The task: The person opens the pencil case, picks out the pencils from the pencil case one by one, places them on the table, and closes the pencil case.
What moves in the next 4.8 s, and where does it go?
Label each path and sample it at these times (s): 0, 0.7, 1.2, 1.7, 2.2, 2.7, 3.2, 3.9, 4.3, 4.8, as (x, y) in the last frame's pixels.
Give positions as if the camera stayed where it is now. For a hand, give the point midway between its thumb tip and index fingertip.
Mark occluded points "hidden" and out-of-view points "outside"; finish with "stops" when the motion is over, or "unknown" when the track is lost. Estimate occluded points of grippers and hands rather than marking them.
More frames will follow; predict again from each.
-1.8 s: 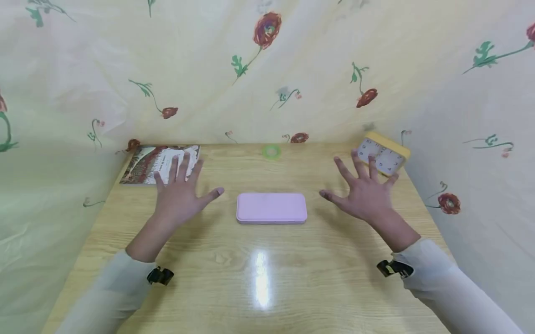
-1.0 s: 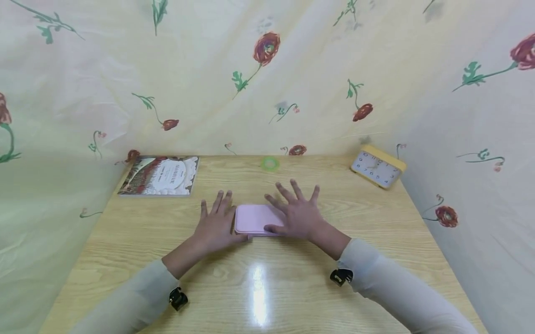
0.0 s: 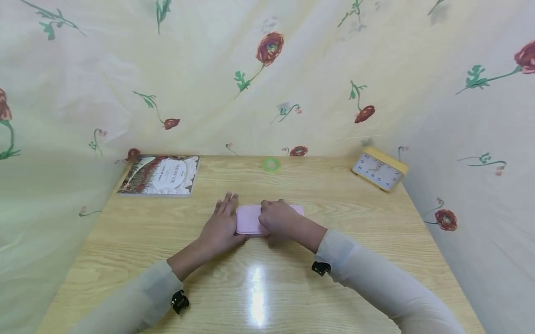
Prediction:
pink pencil case: (269, 220) (268, 219) (269, 221) (270, 209) stops
left hand: (252, 225) (253, 225) (254, 225) (254, 223) (254, 223) (256, 216) stops
right hand: (279, 232) (279, 229) (276, 216) (285, 186) (281, 204) (281, 209) unknown

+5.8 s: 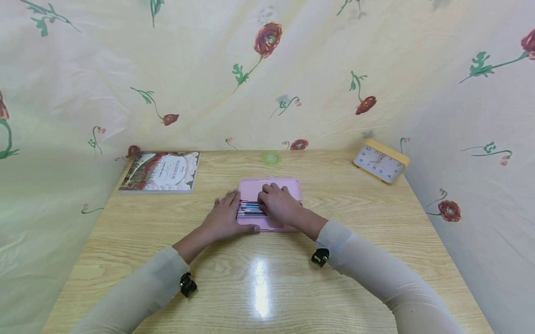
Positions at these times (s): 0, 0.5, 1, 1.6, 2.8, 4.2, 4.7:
green striped pencil: hidden hidden hidden (281, 199) (344, 197) stops
right hand: (268, 206) (269, 206) (271, 205) (287, 197) (344, 197) (274, 215) (274, 216)

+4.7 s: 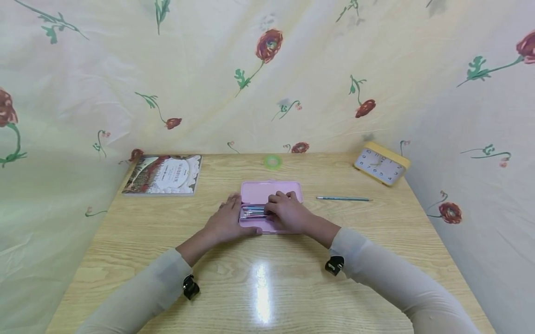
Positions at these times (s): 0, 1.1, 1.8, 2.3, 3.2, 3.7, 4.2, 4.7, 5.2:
dark striped pencil: (269, 212) (298, 201) (346, 201) stops
right hand: (276, 218) (304, 204) (347, 203) (351, 202) (349, 203) (323, 201) (292, 217) (290, 218) (287, 216)

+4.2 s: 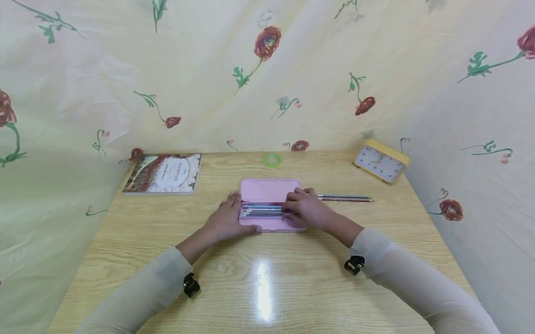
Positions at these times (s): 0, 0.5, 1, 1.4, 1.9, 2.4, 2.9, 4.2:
red striped pencil: hidden hidden hidden hidden (268, 209) (273, 206) (311, 196) (345, 203)
right hand: (292, 215) (289, 216) (286, 215) (277, 214) (278, 213) (286, 205) (320, 197) (354, 205)

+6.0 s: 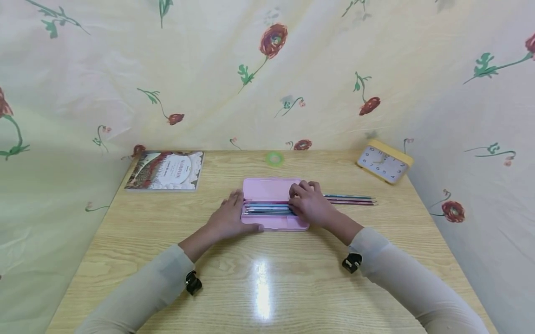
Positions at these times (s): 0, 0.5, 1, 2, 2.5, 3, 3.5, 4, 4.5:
light blue pencil: (274, 206) (280, 200) (318, 198) (350, 209) stops
right hand: (299, 207) (309, 202) (345, 201) (375, 208) (367, 207) (313, 208) (299, 212) stops

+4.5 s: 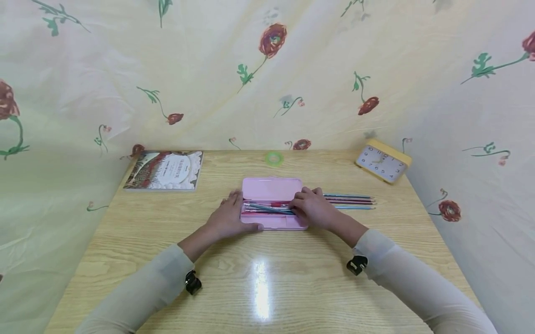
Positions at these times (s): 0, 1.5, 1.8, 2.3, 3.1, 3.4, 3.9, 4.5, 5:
green striped pencil: (275, 210) (274, 208) (274, 206) (277, 202) (324, 198) (337, 203) (346, 209) stops
right hand: (300, 211) (291, 207) (294, 205) (304, 203) (345, 201) (357, 205) (368, 211) stops

